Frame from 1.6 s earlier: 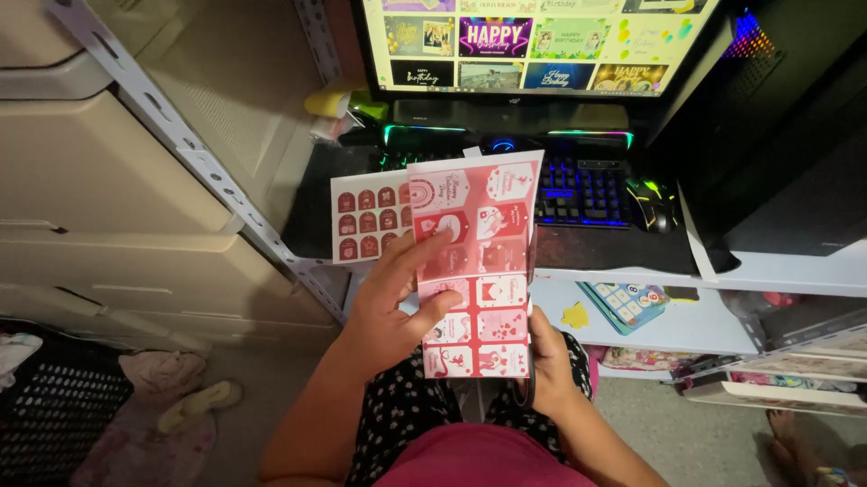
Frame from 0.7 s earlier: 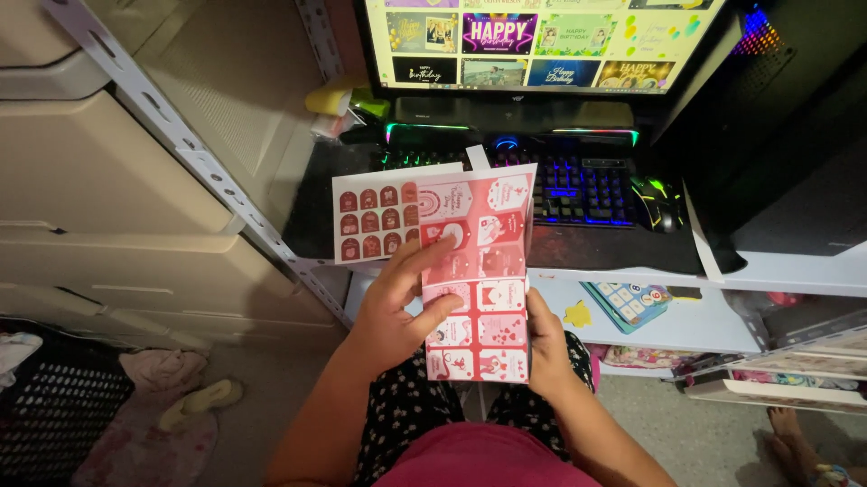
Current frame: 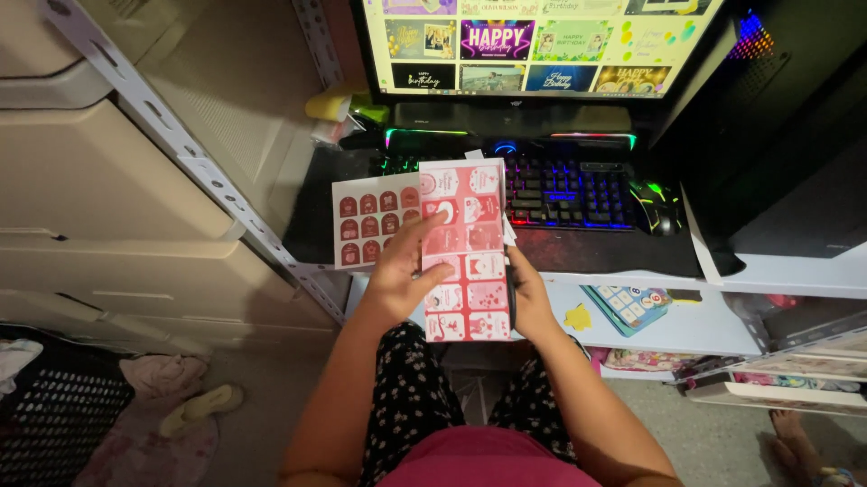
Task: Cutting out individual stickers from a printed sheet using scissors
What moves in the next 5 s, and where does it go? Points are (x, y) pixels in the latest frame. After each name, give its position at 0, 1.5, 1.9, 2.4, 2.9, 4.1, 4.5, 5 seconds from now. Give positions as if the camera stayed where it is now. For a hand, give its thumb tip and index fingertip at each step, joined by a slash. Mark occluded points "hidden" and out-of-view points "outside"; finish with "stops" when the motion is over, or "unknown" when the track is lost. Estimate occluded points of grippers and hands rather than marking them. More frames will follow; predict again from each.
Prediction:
pink Valentine sticker sheet: (465, 250) (434, 249) (387, 231) (391, 227) (393, 242) stops
black-handled scissors: (511, 277) (578, 199) (549, 257) (510, 303) (519, 296) (512, 293) stops
left hand: (450, 270)/(441, 213) (473, 326)/(482, 304) (437, 244)/(425, 257) (434, 239)/(439, 270) (442, 258)/(444, 291) (437, 263)/(439, 289) stops
right hand: (484, 279)/(483, 251) (519, 230)/(549, 200) (513, 301)/(526, 256) (507, 361)/(488, 308) (517, 357)/(494, 299) (507, 346)/(489, 301) stops

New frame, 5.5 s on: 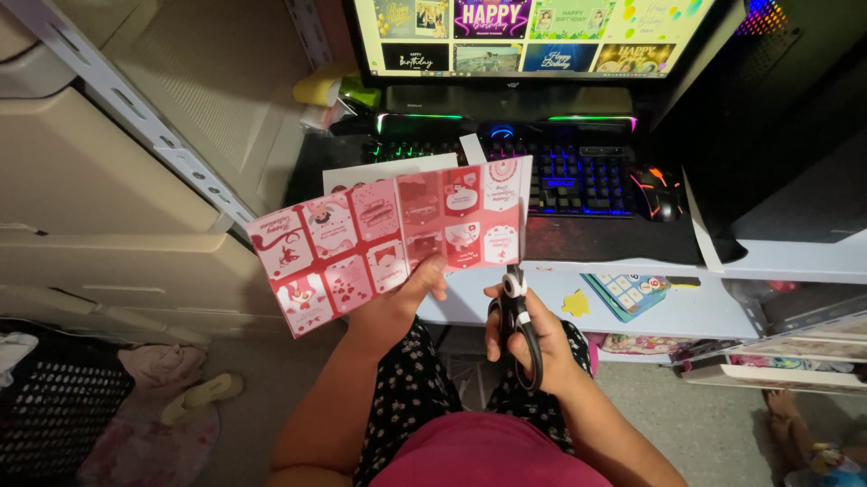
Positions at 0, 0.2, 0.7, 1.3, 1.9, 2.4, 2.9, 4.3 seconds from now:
pink Valentine sticker sheet: (394, 239) (405, 238) (433, 230) (450, 228) (447, 228) (434, 235) (418, 246) (407, 236)
black-handled scissors: (515, 287) (522, 291) (536, 301) (545, 308) (548, 310) (541, 305) (520, 293) (494, 285)
left hand: (447, 267)/(436, 282) (449, 264)/(449, 281) (470, 268)/(463, 278) (479, 271)/(466, 296) (478, 266)/(464, 293) (470, 272)/(457, 300) (457, 278)/(448, 293) (442, 262)/(433, 281)
right hand: (514, 341)/(486, 292) (521, 348)/(490, 294) (537, 356)/(500, 298) (538, 363)/(506, 306) (545, 367)/(508, 307) (533, 354)/(504, 303) (504, 325)/(491, 287) (483, 298)/(469, 279)

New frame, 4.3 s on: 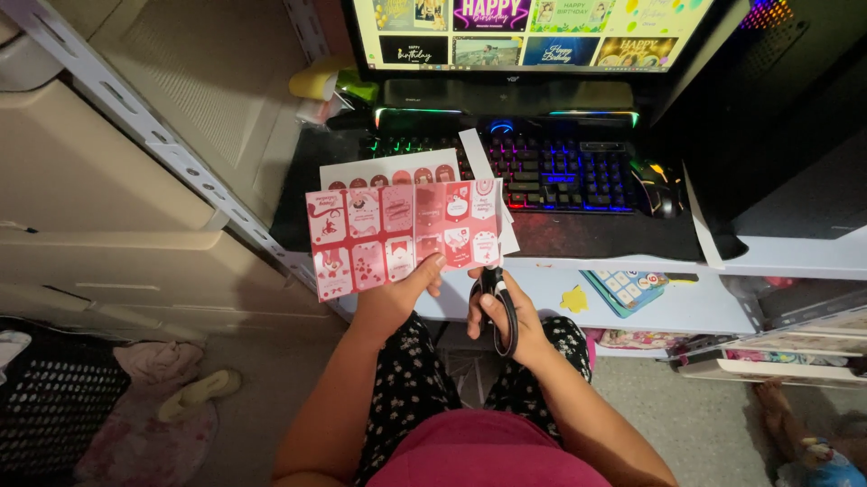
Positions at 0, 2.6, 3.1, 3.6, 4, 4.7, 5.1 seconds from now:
pink Valentine sticker sheet: (408, 234) (397, 209) (408, 205) (420, 188) (479, 207) (542, 189) (563, 203)
black-handled scissors: (496, 283) (533, 239) (533, 239) (533, 239) (533, 239) hidden hidden
left hand: (443, 260)/(434, 280) (420, 240)/(410, 239) (425, 235)/(417, 231) (442, 218)/(418, 193) (450, 221)/(442, 168) (453, 252)/(394, 167) (466, 255)/(420, 176)

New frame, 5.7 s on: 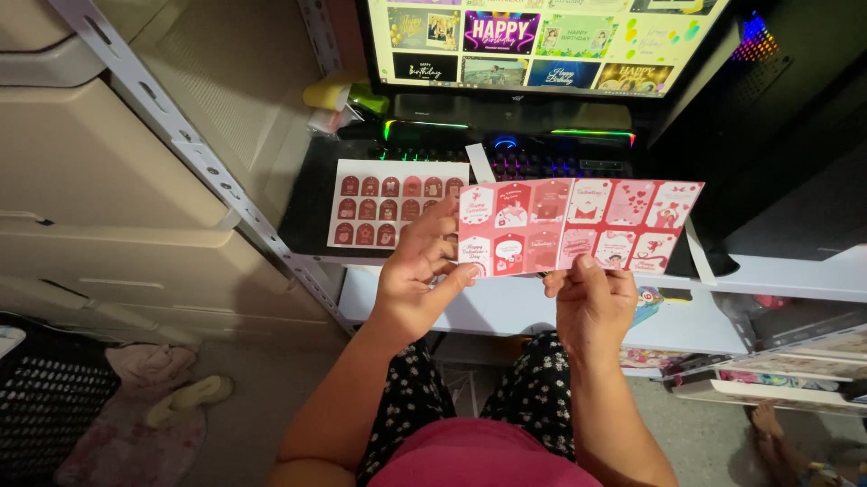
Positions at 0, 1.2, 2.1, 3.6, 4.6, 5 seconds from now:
pink Valentine sticker sheet: (568, 225) (508, 215) (502, 204) (503, 213) (495, 242) (513, 262)
black-handled scissors: hidden (541, 267) (523, 294) (516, 289) (517, 313) (531, 313)
left hand: (474, 274)/(446, 202) (436, 249)/(428, 204) (439, 250)/(427, 203) (440, 263)/(428, 215) (477, 240)/(512, 233) (502, 251)/(539, 255)
right hand: (583, 260)/(591, 261) (538, 264)/(547, 236) (541, 371)/(501, 294) (520, 348)/(495, 295) (521, 370)/(502, 318) (532, 369)/(510, 321)

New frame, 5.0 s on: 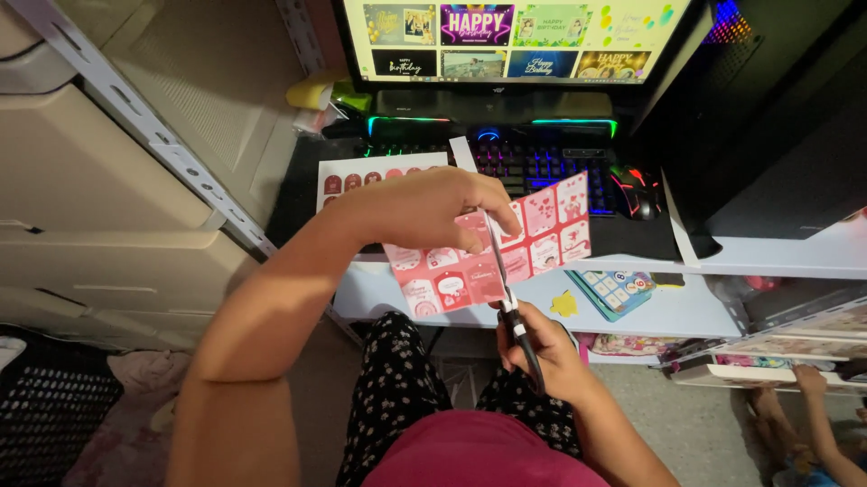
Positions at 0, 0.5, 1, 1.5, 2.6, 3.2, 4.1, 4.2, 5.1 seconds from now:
pink Valentine sticker sheet: (488, 249) (500, 255) (486, 264) (524, 233) (500, 231) (486, 226) (476, 267) (447, 248) (455, 222)
black-handled scissors: (509, 300) (517, 304) (539, 305) (570, 308) (624, 174) (627, 164) (581, 217) (572, 251) (524, 331)
small pink six-sticker piece: hidden hidden (600, 189) (558, 183) (548, 188) stops
left hand: (476, 239)/(513, 241) (495, 254)/(529, 242) (519, 247)/(565, 204) (522, 202)/(530, 165) (466, 270)/(429, 172) (455, 266)/(454, 226) (461, 305)/(465, 264) (451, 292)/(441, 245) (462, 269)/(443, 219)
right hand: (513, 355)/(492, 310) (511, 343)/(503, 299) (531, 346)/(528, 309) (562, 347)/(564, 317) (545, 230)/(584, 181) (558, 217)/(586, 168) (537, 289)/(543, 221) (561, 331)/(531, 241) (525, 392)/(495, 333)

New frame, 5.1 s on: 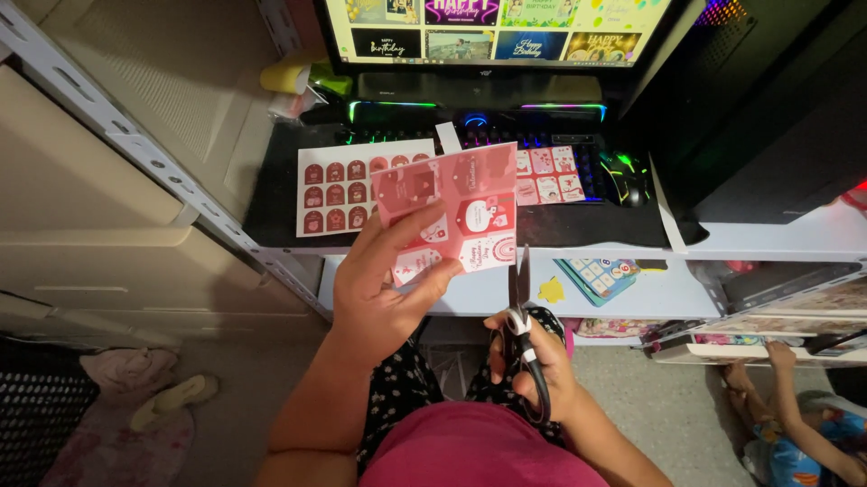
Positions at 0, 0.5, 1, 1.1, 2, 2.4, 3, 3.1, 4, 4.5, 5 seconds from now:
pink Valentine sticker sheet: (448, 212) (448, 215) (435, 215) (434, 214) (434, 219) stops
black-handled scissors: (519, 322) (515, 322) (505, 322) (504, 321) (498, 318) stops
left hand: (457, 262)/(436, 210) (456, 265)/(438, 212) (444, 265)/(428, 213) stops
right hand: (522, 385)/(489, 325) (516, 382)/(487, 324) (518, 380)/(473, 331) (516, 378)/(472, 331) (511, 374)/(467, 331) stops

